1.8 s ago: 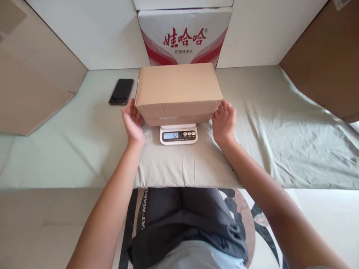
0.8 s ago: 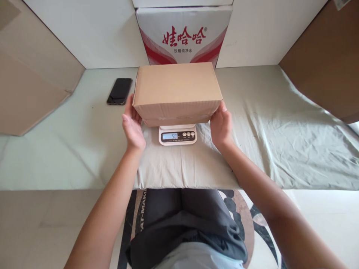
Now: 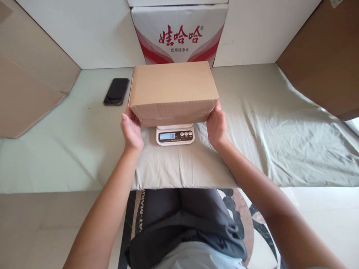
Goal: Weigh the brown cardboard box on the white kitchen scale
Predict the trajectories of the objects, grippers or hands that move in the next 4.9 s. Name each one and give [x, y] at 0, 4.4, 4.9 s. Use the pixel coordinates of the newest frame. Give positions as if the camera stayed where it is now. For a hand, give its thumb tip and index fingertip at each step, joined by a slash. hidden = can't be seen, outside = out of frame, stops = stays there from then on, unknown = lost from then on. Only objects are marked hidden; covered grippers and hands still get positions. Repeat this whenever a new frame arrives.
brown cardboard box: [173, 94] [175, 84] [173, 91]
left hand: [119, 112]/[140, 100] [131, 115]/[143, 97] [130, 116]/[144, 99]
right hand: [216, 104]/[205, 90] [218, 103]/[197, 92] [211, 110]/[202, 89]

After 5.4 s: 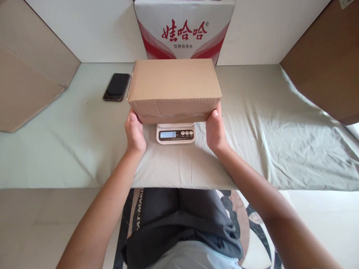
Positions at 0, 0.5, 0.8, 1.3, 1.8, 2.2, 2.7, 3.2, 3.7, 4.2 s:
left hand: [130, 113]/[147, 99] [132, 113]/[147, 101] [129, 113]/[140, 96] [119, 109]/[130, 92] [119, 106]/[132, 91] [122, 107]/[136, 93] [123, 108]/[138, 94] [127, 107]/[139, 94] [128, 106]/[143, 97] [121, 100]/[144, 90]
right hand: [212, 110]/[203, 89] [212, 110]/[206, 87] [216, 111]/[212, 85] [223, 107]/[214, 88] [224, 104]/[213, 90] [229, 104]/[219, 88] [225, 103]/[213, 88] [224, 102]/[211, 87] [225, 101]/[205, 85] [221, 103]/[202, 93]

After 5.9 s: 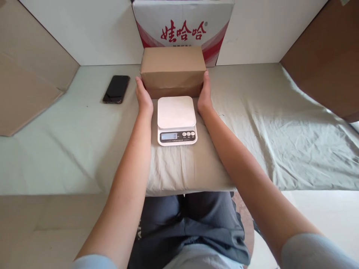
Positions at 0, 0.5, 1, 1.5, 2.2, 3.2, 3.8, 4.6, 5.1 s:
brown cardboard box: [173, 72] [174, 72] [173, 72] [175, 59] [182, 85] [177, 90] stops
left hand: [133, 75]/[148, 73] [130, 75]/[146, 73] [133, 74]/[150, 79] [129, 65]/[149, 68] [127, 114]/[146, 96] [117, 119]/[145, 101] [96, 117]/[123, 99] [105, 110]/[135, 100] [98, 116]/[131, 99]

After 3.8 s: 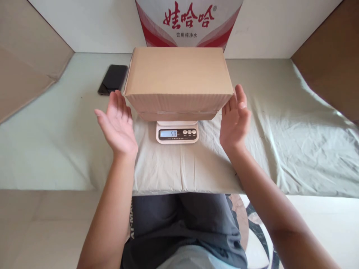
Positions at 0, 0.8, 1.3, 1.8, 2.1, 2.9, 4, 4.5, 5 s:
brown cardboard box: [179, 84] [179, 84] [179, 84] [179, 84] [180, 85] [185, 51] [177, 64] stops
left hand: [88, 110]/[118, 91] [99, 103]/[134, 93] [90, 109]/[129, 91] [105, 106]/[140, 93] [111, 107]/[144, 92] [84, 42]/[143, 54] [122, 64]/[146, 65] [124, 65]/[146, 64] [128, 61]/[151, 67]
right hand: [240, 102]/[231, 82] [237, 96]/[224, 87] [237, 97]/[226, 87] [230, 106]/[215, 88] [224, 107]/[207, 90] unknown

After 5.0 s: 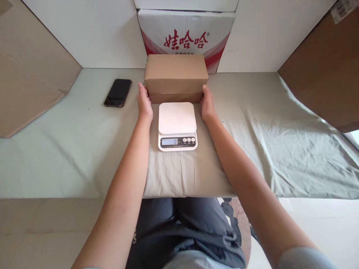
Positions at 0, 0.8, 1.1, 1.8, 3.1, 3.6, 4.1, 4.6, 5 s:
brown cardboard box: [176, 78] [173, 79] [178, 91] [179, 98] stops
left hand: [133, 78]/[153, 81] [120, 109]/[146, 97] [128, 121]/[145, 105] [130, 125]/[146, 112] [114, 122]/[123, 104] [110, 116]/[123, 99] [97, 116]/[121, 100] [102, 114]/[122, 99] [106, 114]/[123, 98]
right hand: [204, 82]/[193, 82] [218, 96]/[203, 83] [217, 116]/[205, 97] [218, 118]/[205, 103] [228, 116]/[218, 97] [226, 113]/[217, 101] [227, 110]/[212, 103] stops

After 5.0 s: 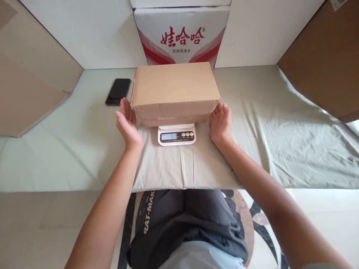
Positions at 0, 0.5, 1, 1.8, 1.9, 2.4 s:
left hand: [107, 111]/[123, 96] [114, 110]/[129, 97] [110, 109]/[132, 98] [112, 110]/[136, 100] [112, 111]/[136, 100] [120, 110]/[140, 103]
right hand: [223, 102]/[209, 99] [221, 104]/[209, 98] [220, 104]/[210, 99] [219, 106]/[207, 96] [219, 105]/[207, 96] [219, 104]/[202, 96]

